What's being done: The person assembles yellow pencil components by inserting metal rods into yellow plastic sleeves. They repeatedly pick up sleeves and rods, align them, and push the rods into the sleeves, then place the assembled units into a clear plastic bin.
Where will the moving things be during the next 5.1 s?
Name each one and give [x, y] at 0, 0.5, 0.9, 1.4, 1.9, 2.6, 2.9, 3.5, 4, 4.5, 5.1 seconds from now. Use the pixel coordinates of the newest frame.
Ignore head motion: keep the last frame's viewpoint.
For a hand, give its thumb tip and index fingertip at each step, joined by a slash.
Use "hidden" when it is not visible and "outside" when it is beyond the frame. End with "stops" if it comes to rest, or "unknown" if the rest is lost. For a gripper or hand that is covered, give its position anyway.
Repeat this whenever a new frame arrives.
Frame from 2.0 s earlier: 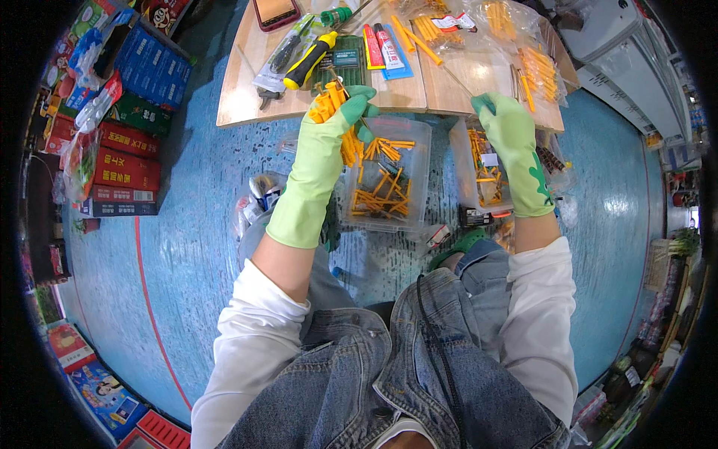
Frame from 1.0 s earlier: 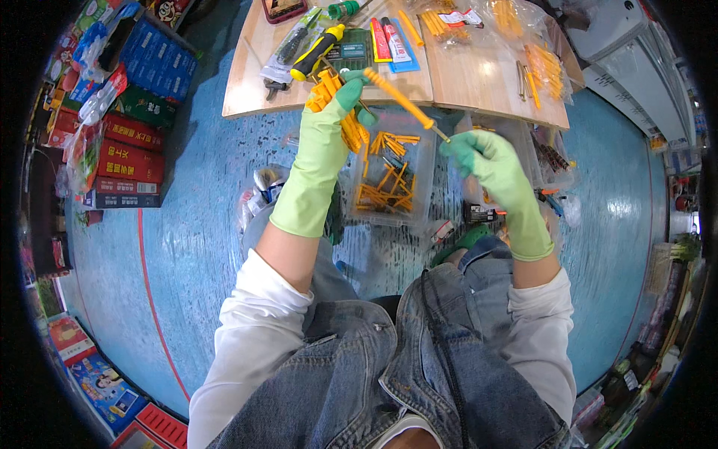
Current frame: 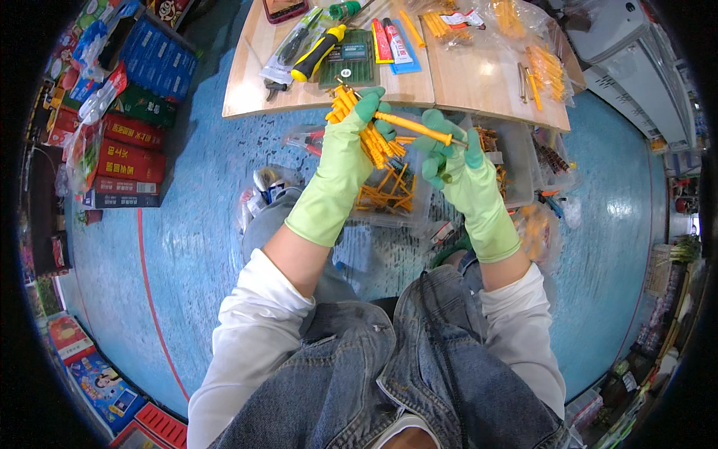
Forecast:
bunch of yellow plastic sleeves: [359, 121] [347, 120] [354, 115] [408, 143] [432, 175] [438, 191] [418, 165] [397, 149] [407, 136] [410, 135] [405, 129]
few long metal screws: [523, 83] [523, 83] [523, 83] [523, 83] [523, 83] [523, 83] [523, 83] [523, 83] [518, 77] [505, 82] [503, 74]
single metal screw: hidden hidden hidden [412, 116] [527, 153] hidden hidden hidden hidden hidden hidden
left hand: [369, 102]/[376, 92] [359, 96]/[364, 87] [376, 98]/[383, 94] [435, 146]/[442, 140] [452, 194]/[460, 183] [448, 211]/[454, 192] [441, 180]/[446, 161] [435, 161]/[438, 151] [435, 150]/[438, 138] [437, 146]/[439, 135] [432, 136]/[433, 129]
right hand: [480, 132]/[429, 118] [493, 36]/[479, 25] outside [429, 105]/[413, 96] [541, 134]/[537, 117] [480, 170]/[477, 150] [478, 162]/[457, 131] [454, 157]/[444, 139] [517, 89]/[524, 87] [517, 97]/[521, 99] [499, 100]/[497, 95]

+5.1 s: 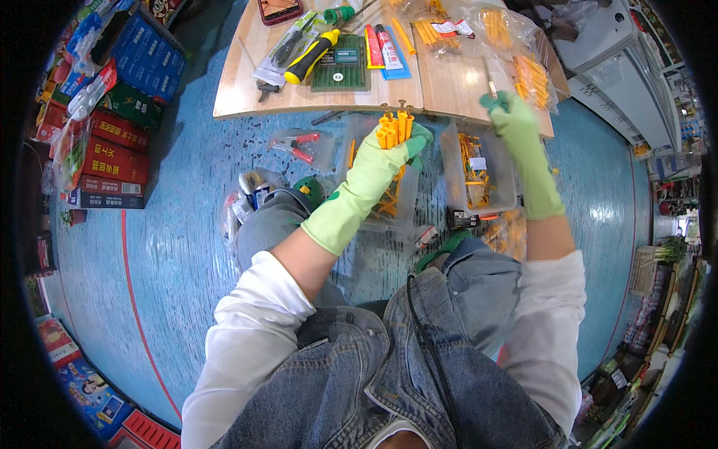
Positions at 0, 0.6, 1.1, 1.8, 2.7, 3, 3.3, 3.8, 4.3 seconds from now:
bunch of yellow plastic sleeves: [394, 134] [378, 133] [392, 145] [396, 166] [405, 168] [412, 176] [418, 187] [417, 201] [422, 196]
few long metal screws: [490, 82] [405, 120] [417, 129] [456, 180] [448, 178] [468, 161] [458, 169] [446, 188] [438, 190]
left hand: [421, 141]/[422, 134] [408, 139]/[407, 130] [419, 152]/[415, 140] [392, 176]/[400, 149] [416, 186]/[420, 165] [429, 196]/[430, 182] [429, 206]/[432, 193] [423, 218]/[432, 204] [430, 213]/[437, 198]
right hand: [486, 107]/[484, 102] [419, 157]/[420, 137] [435, 153]/[429, 149] [489, 181]/[482, 171] [472, 170]/[467, 163] [497, 156]/[493, 145] [487, 166]/[481, 153] [447, 191]/[441, 171] [466, 188]/[462, 170]

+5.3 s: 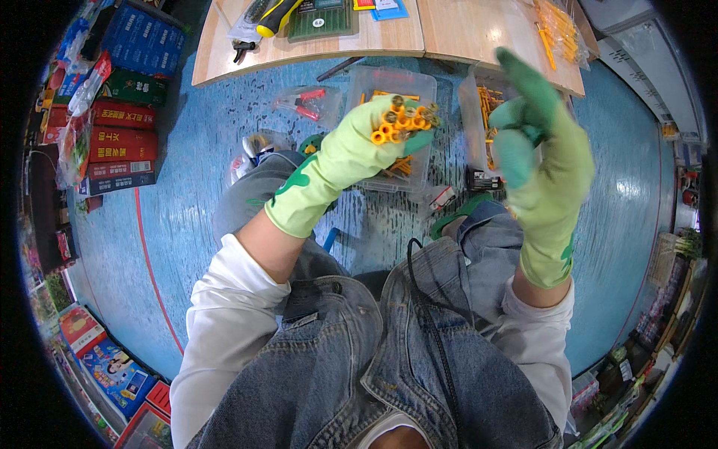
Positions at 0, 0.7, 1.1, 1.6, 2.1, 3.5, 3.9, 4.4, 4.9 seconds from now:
bunch of yellow plastic sleeves: [401, 123] [407, 135] [410, 136] [156, 143] hidden hidden hidden hidden [160, 166]
left hand: [413, 144]/[425, 116] [418, 174]/[434, 141] [412, 170]/[436, 142] [189, 143]/[195, 140] [167, 135]/[159, 168] [384, 217]/[420, 165] [381, 209]/[434, 149] [298, 198]/[302, 123] [174, 174]/[186, 165]
right hand: [471, 146]/[491, 66] [422, 150]/[400, 104] [415, 155]/[405, 87] [441, 129]/[427, 123] [373, 172]/[375, 166] [318, 233]/[313, 180] [338, 254]/[335, 187] [333, 241]/[317, 169] [430, 122]/[425, 113]

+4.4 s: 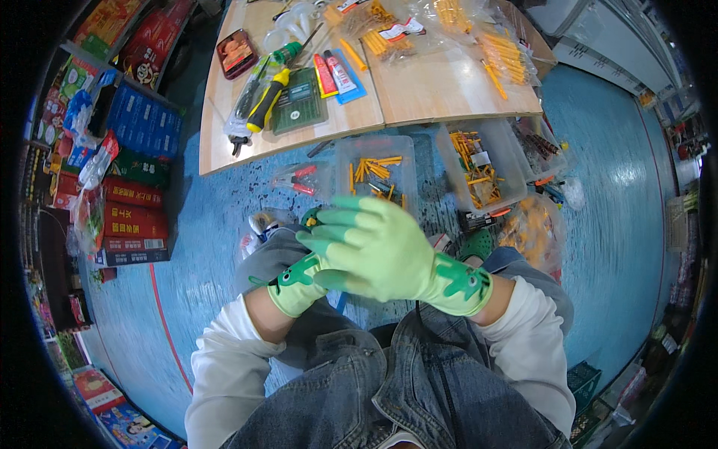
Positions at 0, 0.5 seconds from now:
left hand: [299, 262]/[293, 205] [203, 249]/[211, 243]
right hand: [329, 292]/[309, 239] [409, 180]/[405, 172]

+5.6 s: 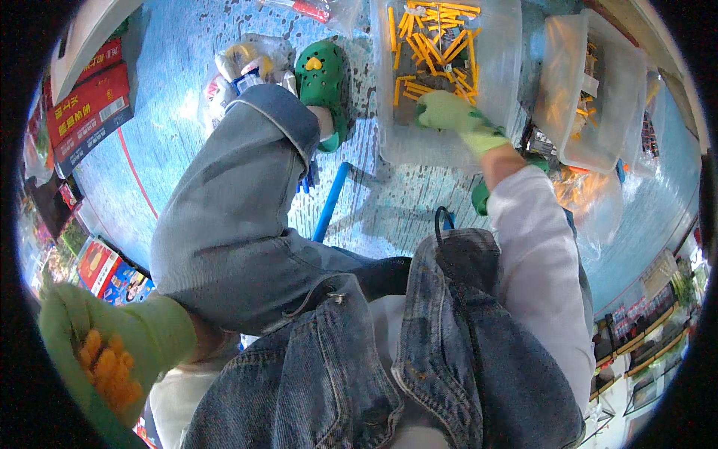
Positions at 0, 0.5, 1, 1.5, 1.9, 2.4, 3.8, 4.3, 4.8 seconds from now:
bunch of yellow plastic sleeves: [110, 370] [180, 259] [457, 267] [493, 314] [514, 290] [497, 344] [494, 316] [509, 304] [513, 269]
small bunch of long metal screws: hidden [503, 156] [568, 299] [602, 313] [604, 353] [551, 350] [526, 328] [573, 327] [556, 296]
right hand: [424, 123]/[423, 119] [502, 159]/[488, 136] [657, 323]/[612, 232] [666, 311]/[678, 269] [568, 374]/[678, 306] [622, 368]/[605, 320] [617, 337]/[593, 248] unknown

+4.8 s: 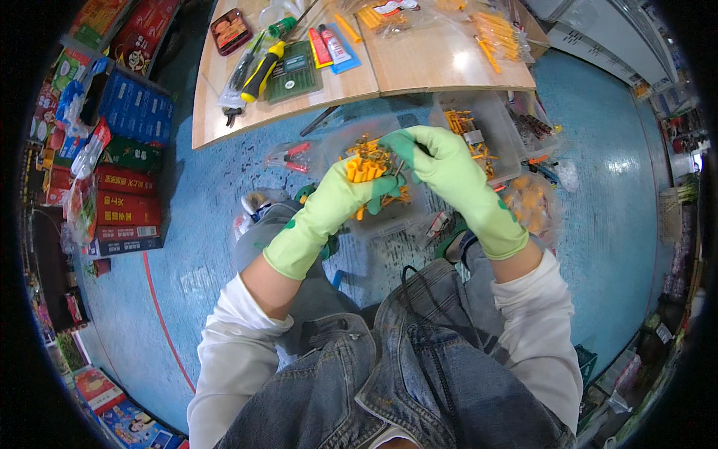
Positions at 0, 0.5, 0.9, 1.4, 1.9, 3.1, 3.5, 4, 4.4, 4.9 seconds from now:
bunch of yellow plastic sleeves: [368, 166] [324, 155] [190, 184] [215, 208] [212, 216] [208, 222] [211, 220] [213, 211] [244, 151] [327, 195]
small bunch of long metal screws: [397, 169] [357, 138] hidden hidden hidden hidden hidden hidden hidden hidden
yellow sleeve with metal screw: hidden hidden hidden hidden hidden hidden hidden hidden [374, 148] [357, 201]
left hand: [392, 187]/[397, 175] [355, 167]/[359, 154] [200, 186]/[197, 179] [176, 165]/[170, 195] [176, 185]/[167, 181] [171, 182]/[179, 183] [177, 180]/[184, 185] [180, 173]/[183, 184] [280, 148]/[283, 149] [352, 224]/[355, 208]
right hand: [394, 146]/[388, 144] [441, 114]/[425, 92] [389, 194]/[389, 193] [364, 202]/[360, 191] [375, 226]/[379, 222] [392, 206]/[388, 196] [387, 209]/[387, 209] [390, 209]/[387, 207] [372, 176]/[366, 178] [358, 153]/[342, 140]

